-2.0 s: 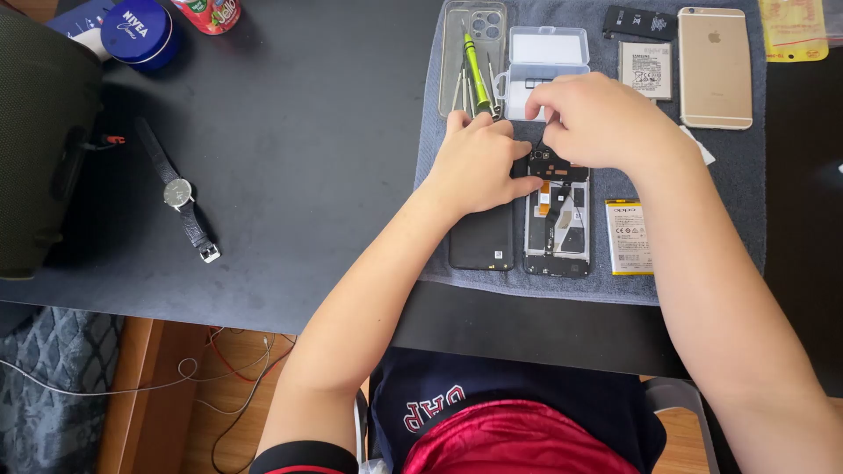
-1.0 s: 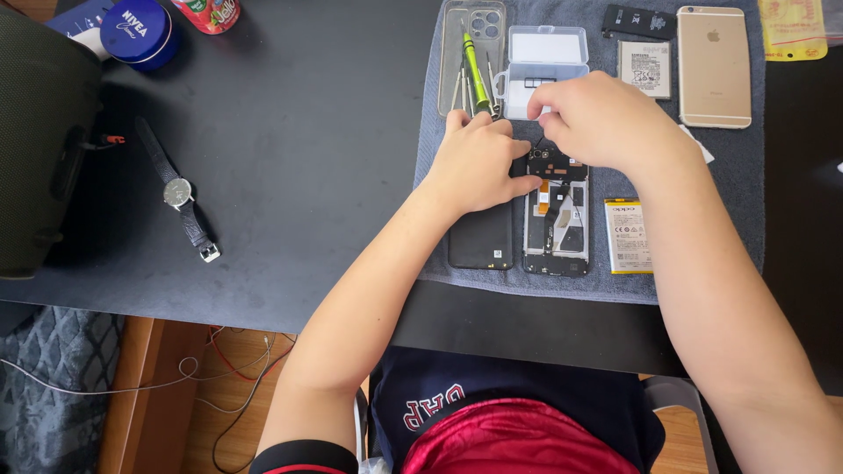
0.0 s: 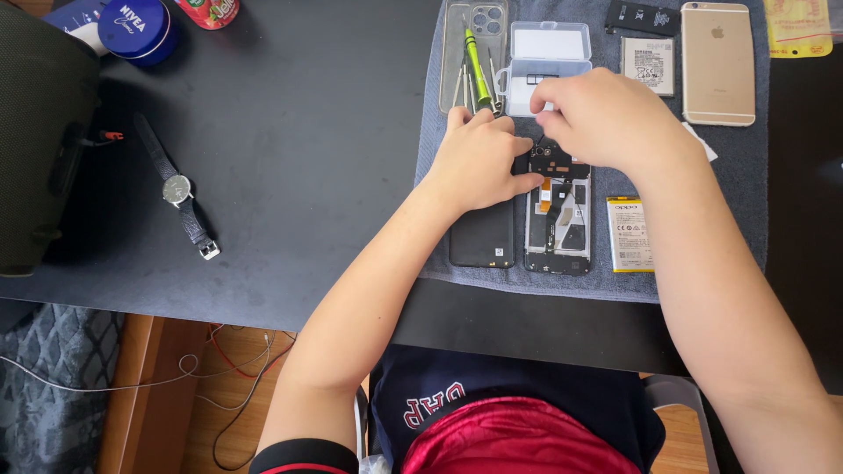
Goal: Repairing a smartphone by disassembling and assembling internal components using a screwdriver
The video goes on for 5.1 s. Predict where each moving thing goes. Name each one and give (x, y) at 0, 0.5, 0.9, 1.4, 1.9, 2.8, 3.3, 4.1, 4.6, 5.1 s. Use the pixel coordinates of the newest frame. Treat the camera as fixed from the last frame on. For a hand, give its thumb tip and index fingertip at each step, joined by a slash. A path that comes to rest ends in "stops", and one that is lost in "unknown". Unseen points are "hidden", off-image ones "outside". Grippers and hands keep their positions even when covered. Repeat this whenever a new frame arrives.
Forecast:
thin silver screwdriver: (547, 117) (548, 117) (549, 117) (551, 118) (548, 125) (618, 93) (628, 87) stops
left hand: (543, 180)/(519, 159) (541, 179)/(520, 159) (541, 180)/(521, 157) (542, 180)/(522, 156) (541, 180)/(520, 157) (521, 133)/(516, 145) (519, 130)/(521, 136) (525, 136)/(537, 141) (510, 139)/(528, 146) (507, 139)/(527, 149)
right hand: (550, 112)/(542, 120) (551, 114)/(541, 116) (557, 120)/(541, 123) (552, 125)/(538, 114) (570, 120)/(540, 125) (646, 78)/(609, 80) (658, 70)/(621, 73) (657, 64)/(625, 64) (659, 76)/(619, 76) (657, 75)/(617, 76)

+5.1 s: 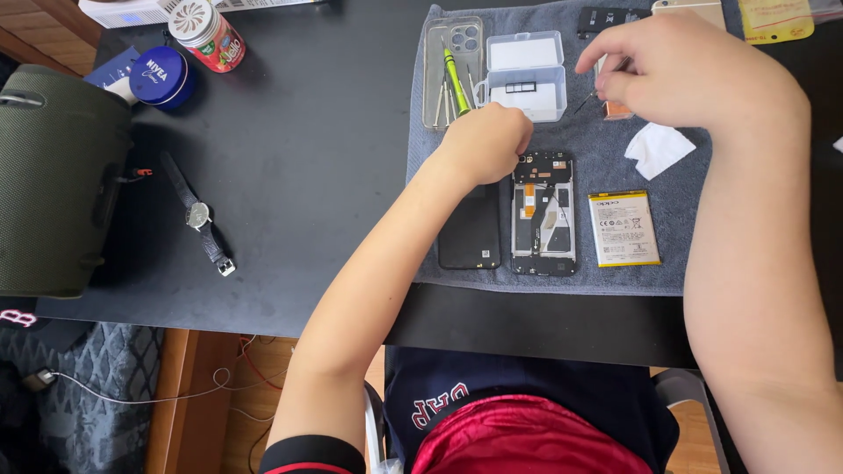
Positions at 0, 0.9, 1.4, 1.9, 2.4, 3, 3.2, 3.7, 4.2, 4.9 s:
thin silver screwdriver: (593, 92) (593, 93) (591, 94) (592, 93) (604, 81) (572, 144) (575, 143) (586, 144) (596, 145) (564, 166)
left hand: (493, 148)/(514, 155) (512, 162)/(507, 162) (514, 162)/(513, 160) (519, 114)/(517, 104) (502, 90)/(502, 93) (530, 198)/(506, 162) (527, 192)/(513, 159) (520, 187)/(511, 157) (518, 189)/(506, 163) (528, 167)/(535, 157)
right hand: (618, 78)/(584, 81) (615, 77)/(585, 81) (611, 77)/(583, 77) (611, 78)/(584, 79) (622, 77)/(595, 90) (579, 149)/(575, 148) (588, 163)/(585, 140) (608, 164)/(605, 158) (619, 155)/(622, 160) (591, 167)/(587, 162)

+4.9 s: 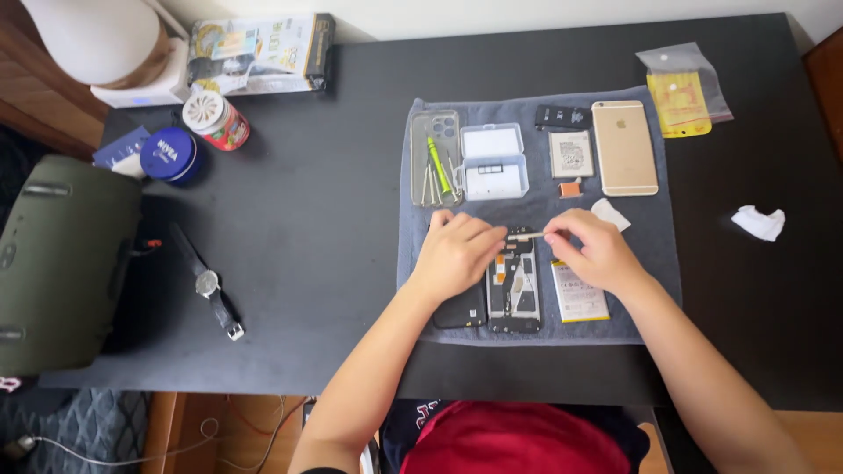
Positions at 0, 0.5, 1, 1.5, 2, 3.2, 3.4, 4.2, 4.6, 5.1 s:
thin silver screwdriver: (529, 236) (526, 244) (533, 239) (564, 229) (545, 228) (543, 232) (543, 232) (553, 225) (542, 240) (532, 239)
left hand: (500, 243)/(505, 235) (509, 251)/(513, 249) (508, 246)/(508, 245) (500, 242)/(496, 227) stops
right hand: (551, 236)/(548, 233) (525, 245)/(519, 243) (528, 244)/(521, 242) (561, 229)/(557, 232) (549, 227)/(540, 228) (548, 234)/(538, 234) (547, 233)/(538, 233) (554, 224)/(546, 226) (548, 234)/(541, 244) (541, 234)/(533, 246)

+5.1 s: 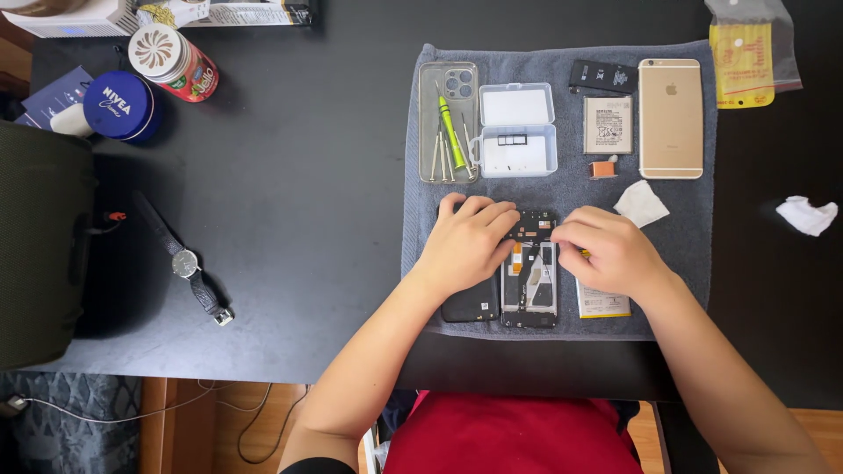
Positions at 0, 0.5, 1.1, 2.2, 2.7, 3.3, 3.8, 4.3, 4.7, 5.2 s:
right hand: (566, 234)/(556, 246) (563, 234)/(554, 248) (543, 223)/(542, 236) (544, 236)/(530, 236) (545, 234)/(537, 234) stops

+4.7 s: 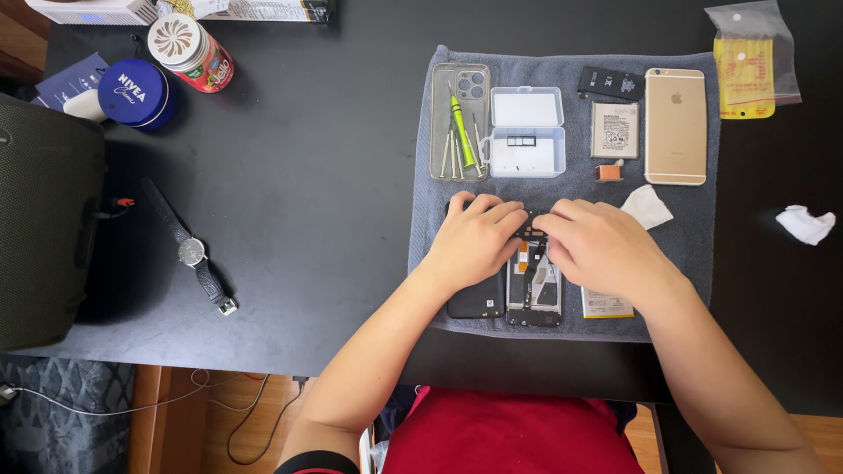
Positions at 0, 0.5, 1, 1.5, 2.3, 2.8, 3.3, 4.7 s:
thin silver screwdriver: hidden hidden hidden hidden (549, 233) (551, 211) (549, 208) (543, 198)
right hand: (552, 237)/(547, 237) (556, 237)/(548, 236) (558, 237)/(548, 235) (555, 235)/(548, 233) (562, 236)/(554, 240) (555, 209)/(546, 206) (553, 204)/(544, 201) (554, 192)/(545, 195)

